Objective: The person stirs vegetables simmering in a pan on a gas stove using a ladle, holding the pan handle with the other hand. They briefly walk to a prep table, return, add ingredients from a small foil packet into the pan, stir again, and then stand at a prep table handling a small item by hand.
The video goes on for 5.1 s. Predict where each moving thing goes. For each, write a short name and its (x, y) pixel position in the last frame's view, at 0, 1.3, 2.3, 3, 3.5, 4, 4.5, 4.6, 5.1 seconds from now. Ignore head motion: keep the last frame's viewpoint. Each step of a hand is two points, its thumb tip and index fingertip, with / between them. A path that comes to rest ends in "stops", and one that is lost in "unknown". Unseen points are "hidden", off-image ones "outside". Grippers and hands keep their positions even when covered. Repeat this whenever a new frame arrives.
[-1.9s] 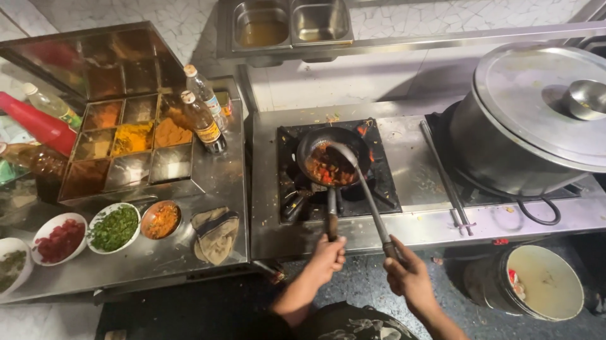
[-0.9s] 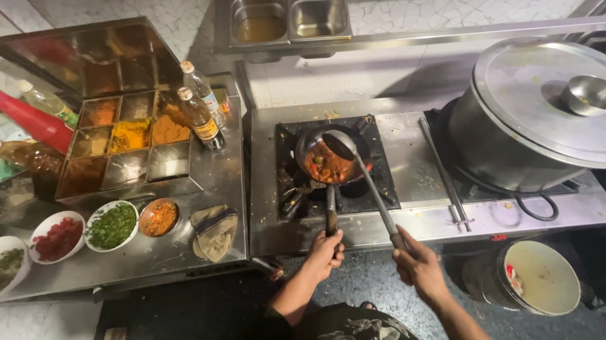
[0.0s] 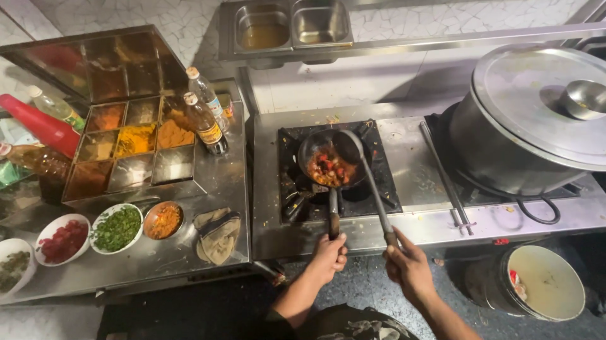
long metal ladle: (371, 184) (361, 188) (369, 189) (354, 187) (379, 188) (370, 190) (380, 187) (373, 188) (373, 198)
left hand: (342, 236)/(336, 241) (309, 232)/(305, 235) (312, 233)/(309, 236) (316, 234)/(311, 238) (349, 237)/(342, 240) (308, 232)/(304, 235) (344, 238)/(338, 243) (335, 237)/(330, 242) (331, 236)/(326, 240)
right hand: (389, 249)/(392, 227) (400, 236)/(394, 209) (407, 244)/(398, 218) (384, 236)/(383, 211) (396, 254)/(400, 230) (402, 242)/(396, 215) (389, 245)/(395, 220) (383, 240)/(387, 216) (391, 260)/(393, 235)

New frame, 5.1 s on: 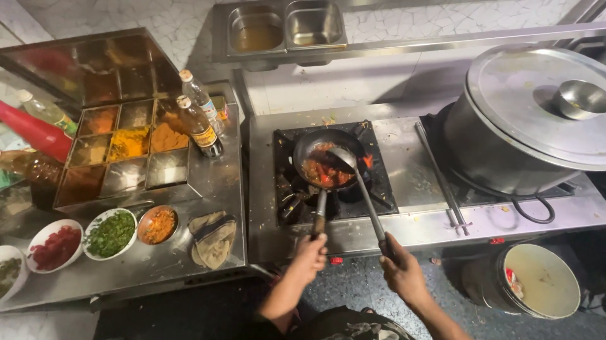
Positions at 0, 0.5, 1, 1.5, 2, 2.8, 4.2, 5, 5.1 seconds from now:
black frying pan: (329, 161) (330, 158) (339, 163) (333, 166) (336, 161) (334, 162) (341, 166) (339, 166) (337, 162)
long metal ladle: (366, 196) (354, 183) (373, 193) (360, 191) (382, 183) (371, 188) (380, 193) (367, 188) (377, 187)
left hand: (326, 236)/(321, 239) (313, 230)/(307, 234) (352, 240)/(346, 244) (311, 237)/(307, 241) (346, 239)/(341, 244) (344, 239)/(342, 244) (312, 236)/(308, 238) (307, 235)/(304, 239) (306, 234)/(304, 237)
right hand: (386, 257)/(387, 233) (378, 233)/(378, 207) (394, 255)/(395, 233) (398, 236)/(390, 210) (393, 240)/(397, 217) (391, 251)/(392, 227) (415, 246)/(407, 219) (411, 235)/(403, 209) (413, 243)/(405, 216)

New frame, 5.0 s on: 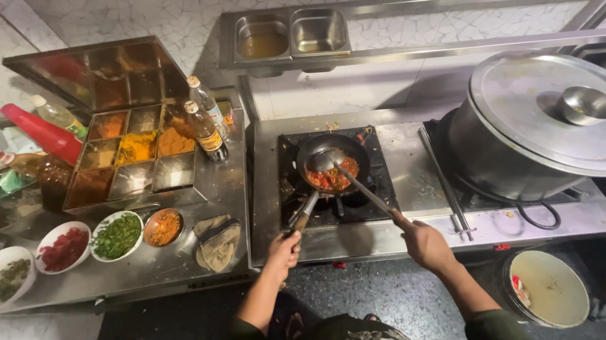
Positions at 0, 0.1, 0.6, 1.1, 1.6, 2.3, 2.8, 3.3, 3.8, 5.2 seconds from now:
long metal ladle: (360, 187) (369, 186) (369, 178) (370, 195) (347, 185) (359, 198) (352, 183) (360, 185) (360, 188) (365, 188)
left hand: (300, 233)/(297, 237) (299, 232)/(297, 236) (337, 236)/(330, 242) (330, 240)/(325, 244) (308, 237)/(303, 241) (341, 240)/(335, 246) (297, 228)/(297, 237) (333, 237)/(330, 245) (304, 235)/(303, 240) (318, 238)/(318, 247)
right hand: (402, 234)/(395, 207) (404, 241)/(397, 214) (380, 229)/(382, 209) (387, 256)/(389, 234) (378, 237)/(377, 211) (389, 254)/(388, 227) (386, 234)/(383, 206) (379, 250)/(381, 227) (400, 240)/(391, 212) (377, 235)/(377, 214)

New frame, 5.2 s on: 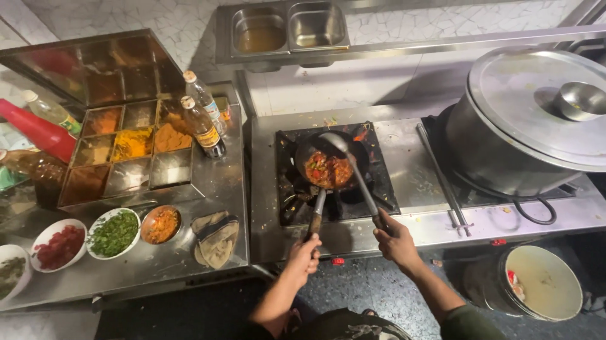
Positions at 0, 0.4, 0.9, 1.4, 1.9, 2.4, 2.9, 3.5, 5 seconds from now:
long metal ladle: (363, 185) (369, 192) (363, 187) (368, 193) (353, 185) (361, 191) (380, 178) (359, 190) (374, 187)
left hand: (317, 236)/(317, 244) (312, 237)/(311, 242) (321, 239)/(318, 244) (332, 241)/(328, 243) (305, 234)/(303, 241) (334, 246)/(331, 252) (308, 233)/(306, 237) (324, 235)/(324, 245) (304, 234)/(302, 239)
right hand: (375, 232)/(376, 210) (394, 253)/(394, 225) (380, 236)/(381, 211) (390, 255)/(391, 231) (386, 234)/(384, 207) (389, 260)/(387, 234) (386, 234)/(393, 208) (380, 252)/(381, 228) (411, 241)/(402, 212)

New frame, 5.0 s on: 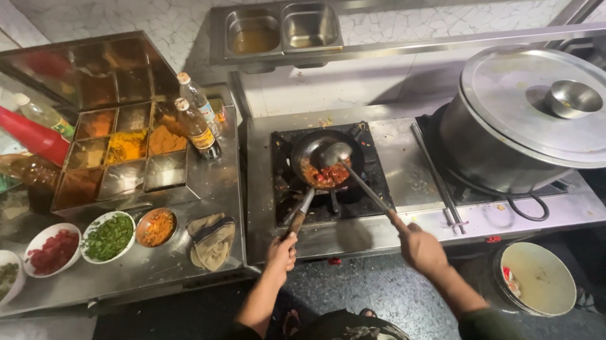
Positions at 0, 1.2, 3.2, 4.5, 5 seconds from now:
black frying pan: (327, 161) (330, 163) (328, 144) (323, 163) (314, 165)
long metal ladle: (365, 187) (372, 187) hidden (361, 189) (347, 189)
beige cloth with dark stripe: (211, 242) (211, 242) (207, 229) (190, 253) (190, 253)
left hand: (298, 236)/(296, 241) (335, 249)/(336, 259) (244, 234)/(225, 207) (336, 237)/(332, 243) (289, 232)/(287, 235)
right hand: (404, 239)/(394, 211) (388, 250)/(396, 224) unknown

